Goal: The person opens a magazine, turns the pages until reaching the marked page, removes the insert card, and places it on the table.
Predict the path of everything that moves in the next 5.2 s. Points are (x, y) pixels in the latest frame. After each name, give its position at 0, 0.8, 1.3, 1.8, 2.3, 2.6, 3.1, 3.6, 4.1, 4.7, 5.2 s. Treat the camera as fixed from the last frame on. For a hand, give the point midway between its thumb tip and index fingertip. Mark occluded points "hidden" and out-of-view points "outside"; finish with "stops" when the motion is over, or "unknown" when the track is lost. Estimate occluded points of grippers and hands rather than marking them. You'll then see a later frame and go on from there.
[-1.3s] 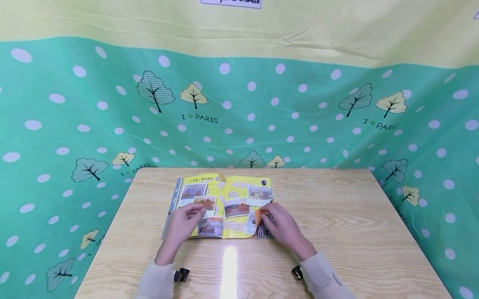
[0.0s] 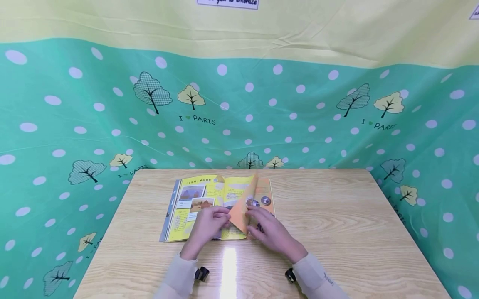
left hand: (227, 216) (171, 223) (161, 229) (160, 230) (161, 230) (161, 230) (163, 229) (170, 226) (193, 218) (226, 216) (233, 218)
right hand: (244, 222) (239, 231) (239, 232) (238, 233) (240, 233) (245, 233) (262, 216) (264, 218) (257, 217) (244, 221) (244, 221)

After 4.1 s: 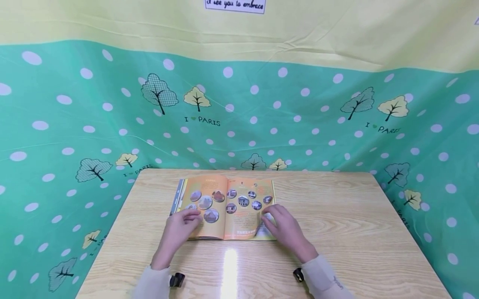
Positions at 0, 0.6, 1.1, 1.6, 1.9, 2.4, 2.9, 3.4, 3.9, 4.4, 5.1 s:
left hand: (197, 217) (230, 216) (236, 218) (205, 216) (180, 219) (164, 228) (164, 230) (164, 226) (171, 223) (190, 217) (221, 213)
right hand: (260, 218) (247, 221) (247, 222) (247, 219) (243, 225) (241, 231) (243, 233) (249, 231) (262, 219) (264, 220) (255, 219)

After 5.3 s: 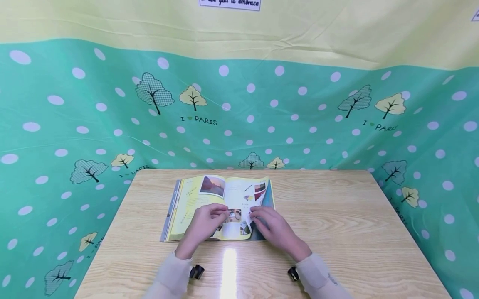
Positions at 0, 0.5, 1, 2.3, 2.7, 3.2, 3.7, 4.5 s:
left hand: (226, 213) (235, 214) (237, 214) (177, 222) (165, 228) (160, 231) (160, 231) (171, 224)
right hand: (249, 221) (246, 222) (246, 223) (243, 232) (242, 232) (243, 234) (246, 234) (266, 217)

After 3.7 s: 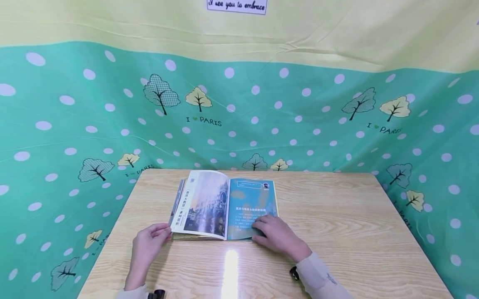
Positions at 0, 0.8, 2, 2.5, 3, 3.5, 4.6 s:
left hand: (164, 229) (176, 222) (227, 213) (241, 216) (224, 214) (186, 217) (167, 225)
right hand: (249, 234) (269, 217) (258, 220) (251, 223) (249, 223) (245, 230) (238, 232)

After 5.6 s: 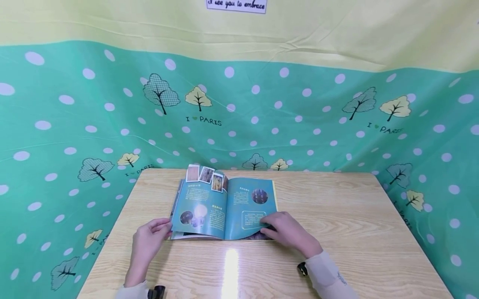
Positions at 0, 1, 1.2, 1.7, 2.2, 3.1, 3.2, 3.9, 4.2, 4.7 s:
left hand: (165, 224) (209, 212) (221, 212) (233, 213) (233, 216) (176, 220) (173, 222) (163, 223) (165, 221) (173, 218)
right hand: (258, 229) (262, 219) (257, 218) (248, 221) (245, 221) (240, 229) (240, 230) (241, 234) (246, 235) (264, 221)

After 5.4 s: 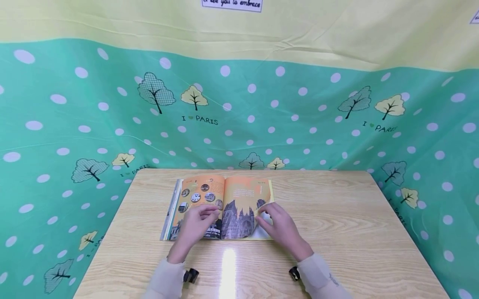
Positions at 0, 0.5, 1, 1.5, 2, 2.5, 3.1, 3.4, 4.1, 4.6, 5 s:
left hand: (216, 212) (237, 212) (211, 212) (188, 215) (171, 221) (164, 225) (160, 225) (165, 224) (175, 222) stops
right hand: (255, 218) (249, 216) (253, 217) (251, 218) (253, 213) (253, 209) (253, 207) (252, 207) (248, 207) (245, 210) (245, 211)

